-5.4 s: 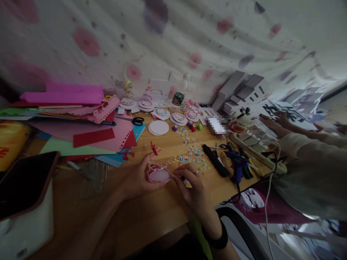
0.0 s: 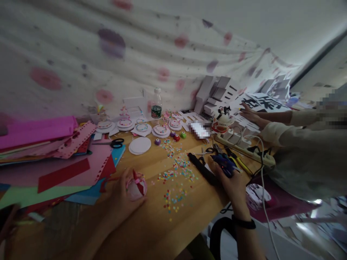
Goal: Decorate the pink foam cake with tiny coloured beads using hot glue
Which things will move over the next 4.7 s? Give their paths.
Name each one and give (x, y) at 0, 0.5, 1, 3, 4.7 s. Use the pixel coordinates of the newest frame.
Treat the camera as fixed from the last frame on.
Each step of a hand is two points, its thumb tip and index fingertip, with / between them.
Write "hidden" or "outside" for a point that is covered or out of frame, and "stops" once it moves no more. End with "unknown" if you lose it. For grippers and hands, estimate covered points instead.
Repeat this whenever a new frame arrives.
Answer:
pink foam cake with red topper: (136, 188) (132, 193) (135, 196) stops
blue hot glue gun: (224, 163) (199, 192) (170, 203) (170, 200) (226, 171)
left hand: (144, 193)/(132, 168) (142, 199)/(127, 174) (145, 206)/(134, 174) (142, 203)/(132, 174) (142, 198)/(132, 172)
right hand: (217, 165)/(223, 173) (191, 194)/(191, 194) (170, 203)/(171, 214) (167, 200)/(168, 198) (220, 171)/(228, 179)

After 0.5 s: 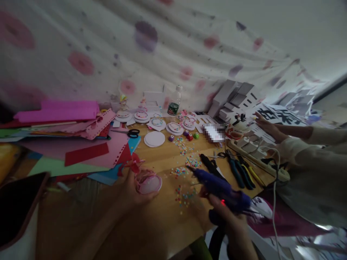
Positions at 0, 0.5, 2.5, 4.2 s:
blue hot glue gun: (221, 190) (189, 196) (187, 194) (241, 176)
left hand: (156, 188)/(142, 163) (160, 195)/(149, 164) (158, 192)/(148, 164) (156, 188)/(147, 162)
right hand: (210, 191)/(207, 192) (187, 196)/(184, 208) (183, 194)/(181, 192) (234, 176)/(239, 185)

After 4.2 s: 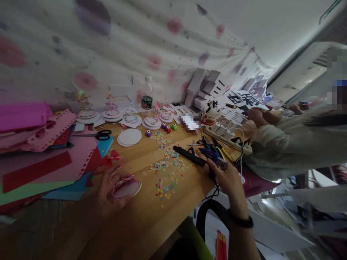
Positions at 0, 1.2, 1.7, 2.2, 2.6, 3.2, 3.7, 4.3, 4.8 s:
blue tweezers: hidden (151, 189) (155, 186) (178, 178) (187, 161) (186, 188) (184, 191) (184, 191) (179, 200)
left hand: (134, 188)/(122, 164) (133, 198)/(126, 167) (134, 188)/(122, 165) (136, 185)/(116, 164) (135, 187)/(117, 166) (134, 190)/(120, 166) stops
right hand: (208, 160)/(214, 166) (131, 190)/(140, 205) (138, 188)/(144, 198) (181, 169)/(176, 170) (188, 166)/(183, 168) (182, 186)/(181, 187) (179, 190)/(178, 193) (181, 188)/(179, 192) (174, 196)/(170, 199)

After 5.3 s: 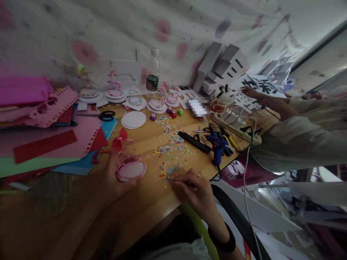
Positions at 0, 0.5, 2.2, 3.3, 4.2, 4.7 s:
blue tweezers: (181, 182) (177, 184) (177, 181) (177, 187) (197, 174) (197, 184)
left hand: (140, 175)/(128, 150) (142, 176)/(130, 152) (140, 172)/(121, 147) (169, 183)/(168, 179) (178, 166)/(175, 172) (175, 175)/(171, 174)
right hand: (177, 180)/(175, 183) (173, 182)/(170, 186) (168, 182)/(170, 184) (174, 186)/(173, 188) (195, 172)/(193, 175) (193, 183)/(191, 184)

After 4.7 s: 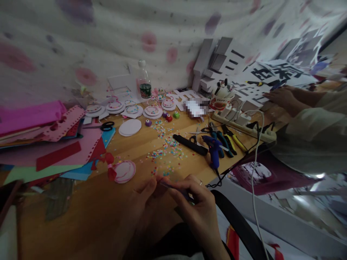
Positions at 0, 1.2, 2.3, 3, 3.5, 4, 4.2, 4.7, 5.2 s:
pink foam cake with red topper: (124, 171) (124, 171) (129, 184) stops
blue tweezers: (175, 188) (155, 192) (134, 182) (133, 182) (134, 181) (135, 180) (135, 180) (134, 182) (133, 182)
left hand: (155, 179)/(155, 178) (119, 193)/(104, 178) (122, 199)/(125, 163) (123, 200)/(126, 164) (123, 201)/(126, 163) (124, 200)/(124, 164) stops
right hand: (170, 188)/(168, 188) (149, 191)/(152, 197) (132, 181)/(131, 186) (129, 181)/(130, 186) (131, 180)/(130, 185) (131, 180)/(131, 185) (131, 181)/(130, 185) (131, 182)/(128, 184) (130, 182)/(127, 185)

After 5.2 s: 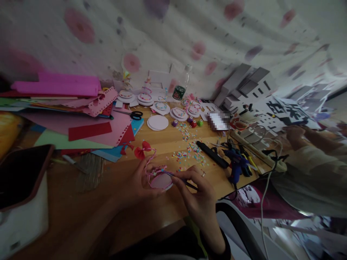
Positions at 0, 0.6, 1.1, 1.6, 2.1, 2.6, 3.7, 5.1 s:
pink foam cake with red topper: (159, 178) (159, 176) (156, 175) (152, 168) (154, 176) (154, 177) (154, 176) (149, 171)
blue hot glue gun: (235, 159) (235, 159) (240, 161) (254, 167) (206, 183) (195, 187) (195, 185) (238, 161)
blue tweezers: (178, 178) (221, 169) hidden hidden hidden hidden hidden (248, 188)
left hand: (162, 192)/(156, 156) (159, 190)/(150, 152) (152, 182)/(151, 159) (148, 170)/(150, 160) (159, 187)/(156, 154) (160, 188)/(157, 153) (160, 187)/(154, 154) (153, 179)/(149, 152)
right hand: (173, 177)/(172, 178) (222, 172)/(214, 170) (236, 163)/(238, 169) (242, 164)/(237, 165) (200, 189)/(193, 186) (196, 192)/(193, 184) (196, 190)/(194, 182) (234, 173)/(242, 181)

